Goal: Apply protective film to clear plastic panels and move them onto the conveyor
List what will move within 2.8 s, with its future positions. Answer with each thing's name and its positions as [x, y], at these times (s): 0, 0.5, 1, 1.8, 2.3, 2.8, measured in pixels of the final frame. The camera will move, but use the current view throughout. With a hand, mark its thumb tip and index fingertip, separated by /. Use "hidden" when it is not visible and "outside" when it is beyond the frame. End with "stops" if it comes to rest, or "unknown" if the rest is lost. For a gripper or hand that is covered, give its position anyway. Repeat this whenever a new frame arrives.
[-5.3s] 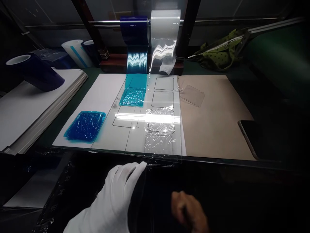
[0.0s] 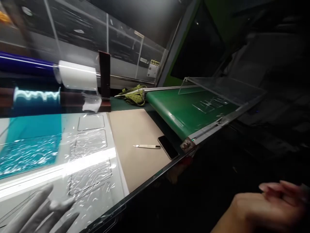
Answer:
slim utility knife: [148, 146] [148, 146] [147, 148] outside outside [134, 216]
clear plastic panel: hidden hidden hidden outside outside [119, 224]

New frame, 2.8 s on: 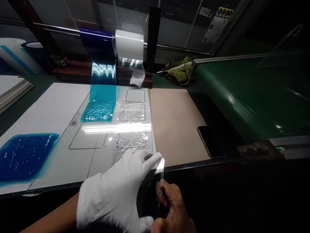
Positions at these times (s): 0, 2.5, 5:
slim utility knife: [163, 192] hidden [185, 132]
left hand: [148, 223]/[163, 161] [88, 99]/[80, 98] unknown
right hand: outside/[155, 204] [136, 101]/[135, 75] [176, 133]/[177, 134]

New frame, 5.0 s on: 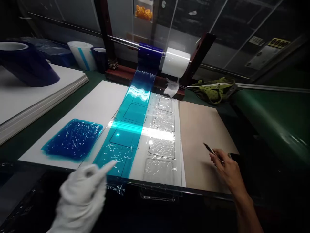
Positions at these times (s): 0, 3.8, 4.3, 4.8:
slim utility knife: [214, 154] [187, 145] [171, 126] [208, 135]
right hand: [209, 154]/[207, 154] [185, 147]/[183, 146] [159, 125]/[159, 128] [193, 134]/[194, 138]

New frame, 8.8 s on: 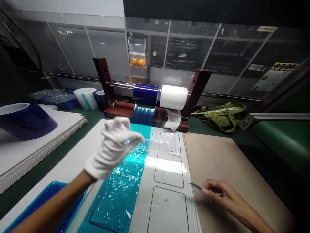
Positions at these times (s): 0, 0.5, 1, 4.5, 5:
slim utility knife: [207, 191] [203, 194] [205, 180] outside [157, 226]
left hand: [141, 139]/[140, 138] [136, 117]/[133, 118] [141, 117]/[136, 107] unknown
right hand: [201, 190]/[203, 198] [199, 192]/[201, 201] [200, 176]/[199, 182] outside unknown

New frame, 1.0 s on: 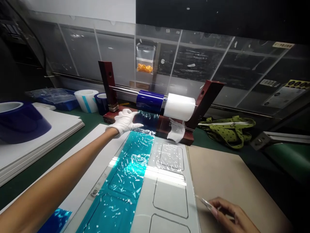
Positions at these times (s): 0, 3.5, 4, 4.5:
slim utility knife: [214, 209] outside outside [142, 226]
right hand: [208, 204]/[205, 211] outside unknown

